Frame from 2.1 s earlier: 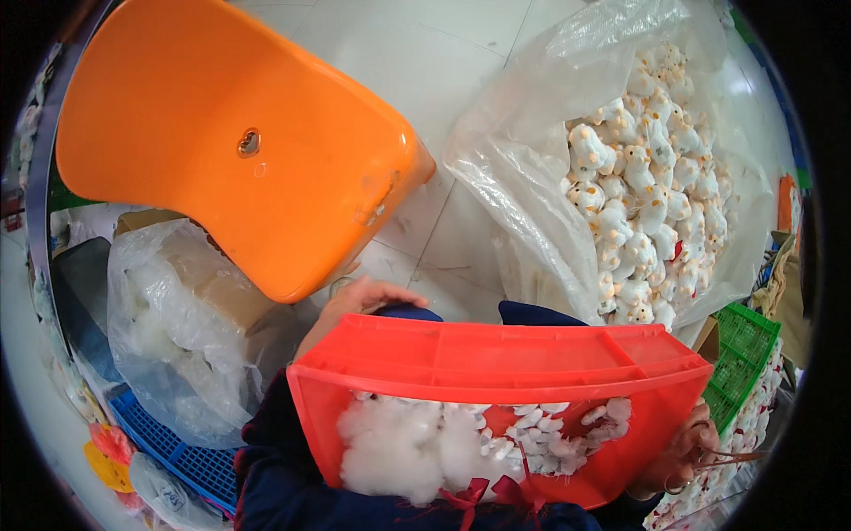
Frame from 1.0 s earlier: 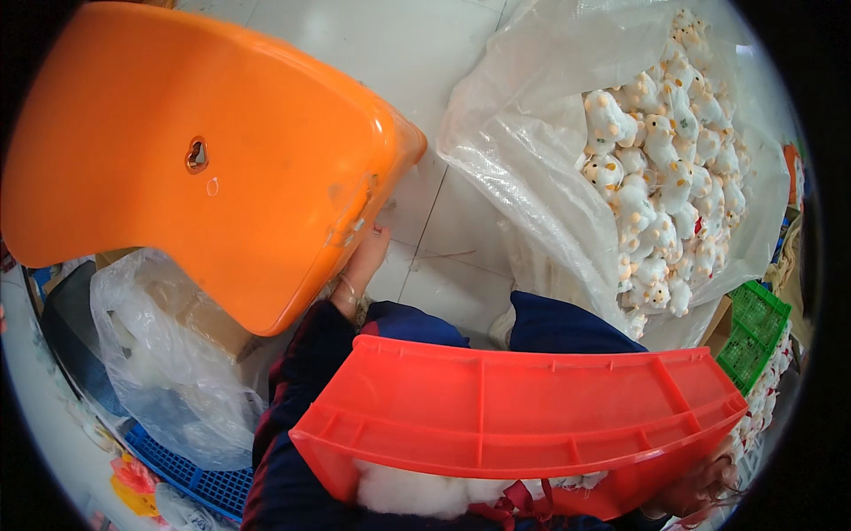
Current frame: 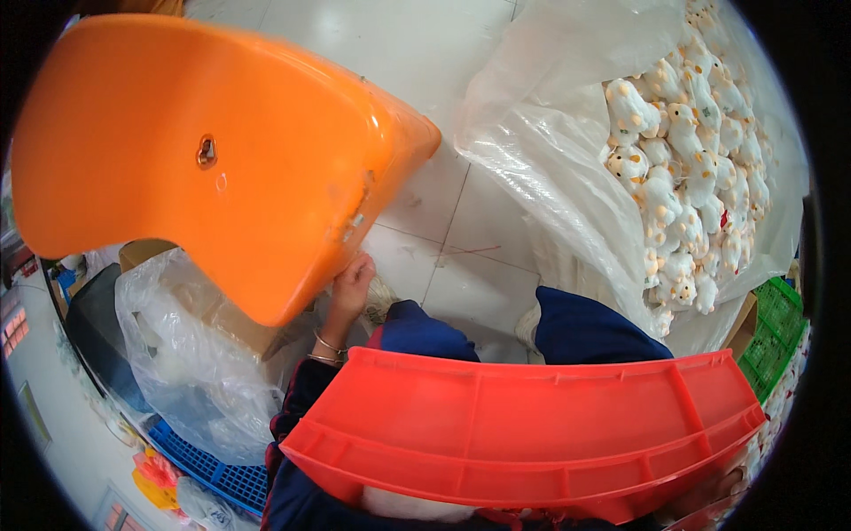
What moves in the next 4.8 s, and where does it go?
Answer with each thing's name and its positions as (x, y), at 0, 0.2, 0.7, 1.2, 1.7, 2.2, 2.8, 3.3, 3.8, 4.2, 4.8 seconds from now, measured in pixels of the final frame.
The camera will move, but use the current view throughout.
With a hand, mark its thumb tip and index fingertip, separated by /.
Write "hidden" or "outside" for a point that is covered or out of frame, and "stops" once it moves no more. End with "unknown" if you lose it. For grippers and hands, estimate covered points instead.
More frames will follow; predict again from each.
red plastic tray: (525, 435) (531, 426) (565, 428) (638, 447) (650, 438) (658, 410) (645, 400) (637, 385) (622, 396) (595, 457) (493, 512)
orange plastic chair: (206, 151) (186, 133) (231, 173) stops
metal forceps: hidden hidden hidden hidden hidden hidden hidden hidden hidden (768, 408) (644, 495)
small white fabric toy part: hidden hidden hidden hidden hidden hidden (435, 297) (317, 223) (425, 265) (321, 458) outside
left hand: (367, 264)/(367, 256) (328, 251)/(335, 247) (373, 441)/(422, 381) (517, 496)/(541, 435) (533, 480)/(562, 415) (435, 334)/(426, 328) (436, 294)/(431, 292) (311, 219)/(319, 222) (410, 253)/(417, 251) (304, 468)/(313, 444) outside

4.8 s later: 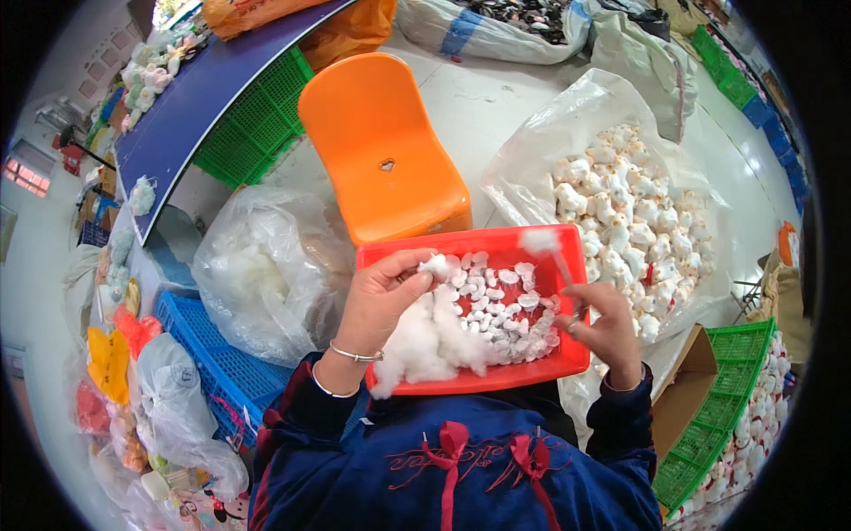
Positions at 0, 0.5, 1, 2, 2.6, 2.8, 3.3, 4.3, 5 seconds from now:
metal forceps: (569, 281) (530, 308) (529, 311) (520, 316) (516, 304) (522, 309) (496, 321) (506, 289) (511, 296)
small white fabric toy part: (433, 267) (479, 284) (482, 287) (487, 300) (481, 278) (490, 282) (489, 265) (476, 261) (479, 265)
tuft of white stuffing: (539, 242) (491, 286) (496, 289) (494, 304) (489, 282) (498, 286) (496, 275) (487, 269) (488, 272)
left hand: (425, 276)/(431, 253) (470, 285)/(480, 270) (479, 290)/(485, 283) (490, 301)/(493, 301) (477, 279)/(486, 274) (483, 282)/(493, 277) (481, 277)/(489, 263) (474, 271)/(479, 258) (471, 270)/(482, 255)
right hand: (558, 322)/(567, 297) (543, 338)/(546, 311) (547, 337)/(550, 314) (548, 346)/(545, 315) (534, 343)/(537, 309) (536, 347)/(540, 323) (480, 356)/(478, 352) (517, 337)/(532, 290) (518, 332)/(525, 303)

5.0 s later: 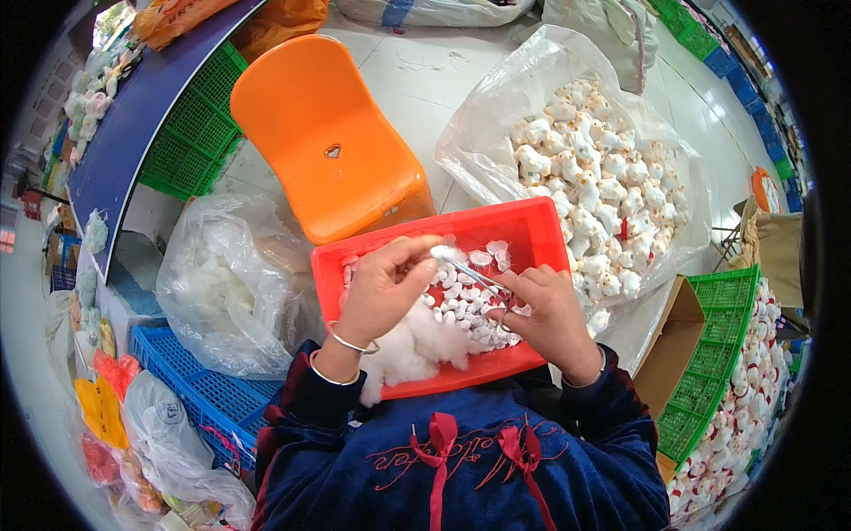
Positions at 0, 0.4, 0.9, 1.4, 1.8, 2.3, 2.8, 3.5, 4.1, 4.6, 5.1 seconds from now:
metal forceps: (480, 279) (486, 285) (487, 281) (492, 285) (490, 289) (485, 279) (493, 287) (495, 283) (500, 306) (487, 285) (485, 292)
small white fabric toy part: (439, 252) (447, 269) (443, 263) (440, 265) (452, 275) (445, 267) (455, 270) (452, 267) (454, 270) (444, 262) (445, 267)
left hand: (431, 260)/(441, 240) (440, 265)/(444, 263) (432, 260)/(440, 256) (426, 256)/(433, 257) (449, 271)/(455, 267) (435, 253)/(441, 256) (452, 267)/(456, 265) (444, 262)/(452, 264) (451, 277)/(464, 260) (445, 273)/(453, 250) (436, 269)/(447, 255)
right hand: (493, 316)/(496, 285) (512, 316)/(511, 279) (514, 320)/(512, 281) (522, 323)/(519, 288) (523, 324)/(522, 295) (517, 321)/(515, 267) (525, 320)/(520, 287) (535, 319)/(526, 284) (514, 353)/(510, 320) (516, 327)/(517, 287) (509, 334)/(512, 307)

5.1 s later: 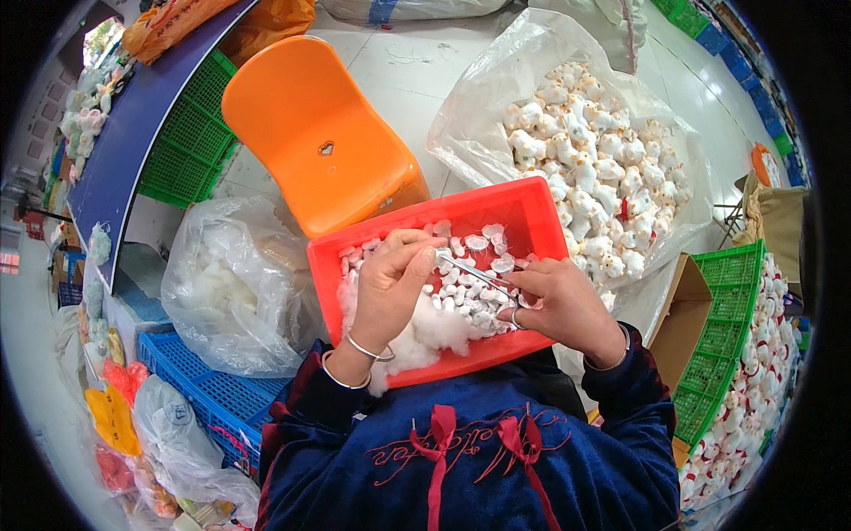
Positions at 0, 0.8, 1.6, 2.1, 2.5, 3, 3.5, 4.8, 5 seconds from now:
metal forceps: (480, 276) (495, 240) (490, 269) (494, 278) (507, 271) (466, 302) (470, 284) (482, 275) (486, 280)
small white fabric toy part: (437, 252) (467, 277) (451, 257) (454, 263) (448, 260) (439, 254) (438, 246) (438, 258) (448, 263)
left hand: (429, 255)/(439, 240) (456, 266)/(462, 263) (437, 256)/(445, 249) (445, 264)/(453, 255) (439, 262)/(442, 257) (438, 259)/(429, 256) (437, 255)/(439, 235) (429, 254)/(437, 252) (441, 264)/(447, 263)
right hand: (507, 317)/(508, 290) (475, 281)/(478, 267) (519, 306)/(518, 261) (530, 313)/(524, 282) (533, 315)/(533, 284) (461, 350)/(484, 347) (476, 330)/(491, 312) (514, 312)/(513, 282) (518, 315)/(515, 288)

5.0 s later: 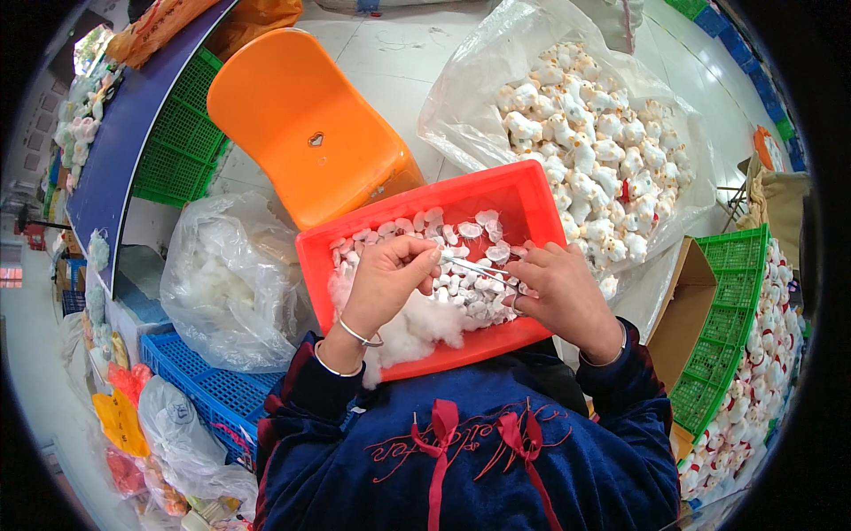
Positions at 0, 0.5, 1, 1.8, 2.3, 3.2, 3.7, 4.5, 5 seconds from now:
metal forceps: (480, 269) (598, 234) (579, 235) (503, 233) (485, 260) (484, 271) (485, 279) (493, 305) (495, 298)
small white fabric toy part: hidden hidden (491, 248) (469, 255) (439, 242) (439, 252) (445, 262) (444, 290) (444, 281)
left hand: (432, 253)/(439, 253) (454, 271)/(449, 271) (478, 253)/(481, 253) (458, 258)/(467, 258) (423, 237)/(435, 241) (426, 249)/(431, 242) (434, 256)/(439, 255) (430, 276)/(448, 268) (436, 283)/(440, 277)
right hand: (514, 305)/(510, 277) (577, 280)/(583, 252) (565, 281)/(572, 254) (479, 269)/(483, 254) (523, 294)/(521, 267) (510, 308)/(505, 283) (509, 316)/(510, 291) (511, 348)/(497, 316) (522, 338)/(519, 311)

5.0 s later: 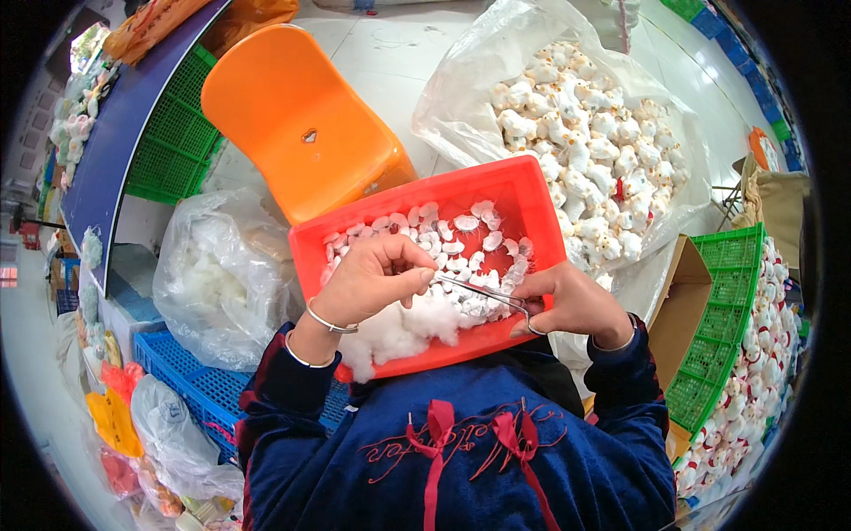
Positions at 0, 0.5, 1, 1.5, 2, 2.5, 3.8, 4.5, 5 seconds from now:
metal forceps: (488, 293) (495, 294) (501, 276) (482, 278) (479, 276) (472, 277) (493, 309) (502, 319) (498, 312)
small white fabric toy part: (436, 276) (434, 276) (449, 262) (434, 247) (435, 244) (429, 241) (443, 291) (450, 309) (443, 291)
left hand: (428, 277)/(432, 271) (407, 259)/(410, 258) (443, 253)/(432, 277) (429, 243)/(436, 246) (426, 241)/(435, 243) (418, 240)/(432, 243) (428, 281)/(440, 278) (450, 310)/(453, 308) (444, 304)/(447, 296)
right hand: (516, 333)/(513, 306) (537, 330)/(533, 303) (550, 304)/(543, 274) (518, 320)/(518, 292) (505, 323)/(511, 302) (497, 321)/(496, 301) (511, 355)/(498, 326) (521, 360)/(517, 337) (519, 355)/(531, 334)

